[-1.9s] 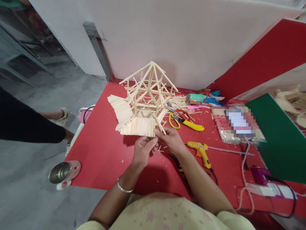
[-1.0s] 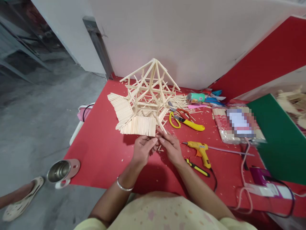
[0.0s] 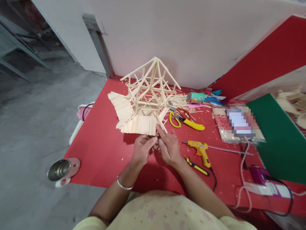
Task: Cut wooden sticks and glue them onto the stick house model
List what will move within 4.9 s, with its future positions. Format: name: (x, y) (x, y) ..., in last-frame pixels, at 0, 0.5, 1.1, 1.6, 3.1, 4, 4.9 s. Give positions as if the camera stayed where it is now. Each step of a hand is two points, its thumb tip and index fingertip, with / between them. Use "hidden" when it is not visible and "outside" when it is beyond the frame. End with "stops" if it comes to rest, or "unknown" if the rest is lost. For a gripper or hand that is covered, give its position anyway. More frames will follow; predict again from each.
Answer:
left hand: (157, 137)/(157, 139) (157, 137)/(157, 139) (157, 138)/(156, 138) (157, 137)/(157, 137) (176, 155)/(176, 155) (172, 153)/(172, 156) (173, 153)/(174, 151)
right hand: (160, 142)/(158, 126) (160, 141)/(157, 126) (160, 142)/(157, 126) (159, 142)/(157, 126) (178, 156)/(172, 148) (176, 155)/(170, 158) (178, 154)/(171, 148)

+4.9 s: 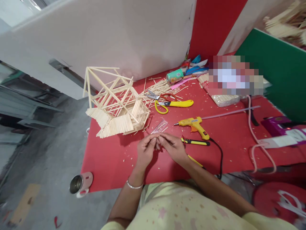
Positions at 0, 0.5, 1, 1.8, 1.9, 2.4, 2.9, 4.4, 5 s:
short wooden stick piece: (157, 135) (155, 136) (155, 137) (156, 136) (156, 136) (157, 136) (157, 137) (141, 129) (135, 130)
left hand: (156, 139)/(160, 137) (149, 136)/(154, 144) (147, 139)/(157, 138) (149, 140)/(160, 137) (150, 139)/(159, 136) (156, 138)/(158, 137) (156, 138)/(157, 137) (142, 136)/(139, 129) (140, 137)/(139, 130)
right hand: (160, 138)/(154, 135) (160, 139)/(156, 136) (161, 139)/(156, 138) (163, 138)/(159, 135) (163, 138)/(159, 135) (161, 141)/(157, 136) (161, 140)/(155, 137) (144, 134)/(141, 128) (134, 123)/(135, 118)

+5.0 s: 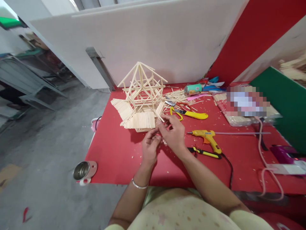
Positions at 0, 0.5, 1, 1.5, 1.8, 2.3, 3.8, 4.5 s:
yellow hot glue gun: (207, 136) (207, 136) (208, 135) (208, 114) (182, 111) (170, 107) (185, 116) (184, 120)
short wooden stick piece: (157, 128) (158, 131) (156, 132) (153, 132) stops
left hand: (161, 136)/(158, 130) (160, 136)/(157, 129) (160, 135)/(158, 129) (158, 135)/(157, 130) (156, 135)/(156, 130) (156, 136)/(156, 131) (159, 137)/(158, 132) (152, 133)/(152, 132)
right hand: (159, 121)/(160, 117) (175, 134)/(171, 123) (208, 142)/(211, 141) (204, 128)/(204, 122) (180, 122)/(188, 124) (171, 117)/(176, 111) (183, 124)/(190, 125) (182, 127)/(185, 125)

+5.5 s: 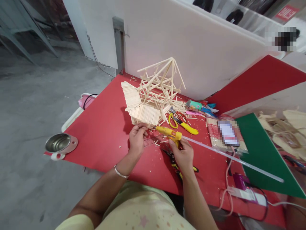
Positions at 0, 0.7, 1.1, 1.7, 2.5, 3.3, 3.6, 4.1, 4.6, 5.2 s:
yellow hot glue gun: (171, 134) (173, 120) (172, 118) (170, 122) (168, 114) (191, 146) stops
short wooden stick piece: (149, 129) (147, 126) (147, 126) (143, 124) (142, 124) (157, 131) (159, 132) (164, 138) hidden hidden
left hand: (146, 128)/(145, 126) (148, 127)/(147, 126) (148, 126)/(147, 126) (142, 123)/(145, 128) (141, 123)/(145, 126) (159, 132)/(154, 132) (162, 135)/(156, 143) (165, 143)/(163, 151) (169, 144)/(166, 151) (168, 141)/(165, 149)
right hand: (171, 140)/(171, 139) (169, 126)/(171, 129) (167, 126)/(170, 126) (164, 130)/(167, 130) (161, 122)/(165, 123) (196, 153)/(191, 154) (199, 152)/(202, 147) (165, 143)/(163, 135) (166, 146)/(165, 139) (165, 144)/(161, 139)

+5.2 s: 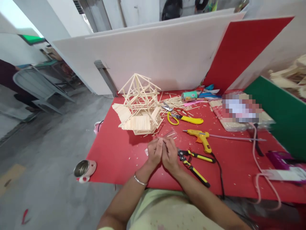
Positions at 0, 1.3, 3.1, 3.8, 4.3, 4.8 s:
right hand: (164, 144)/(159, 140) (187, 164)/(188, 155) (160, 133)/(159, 127) (163, 132)/(158, 133) (175, 156)/(168, 153) (169, 162)/(167, 158)

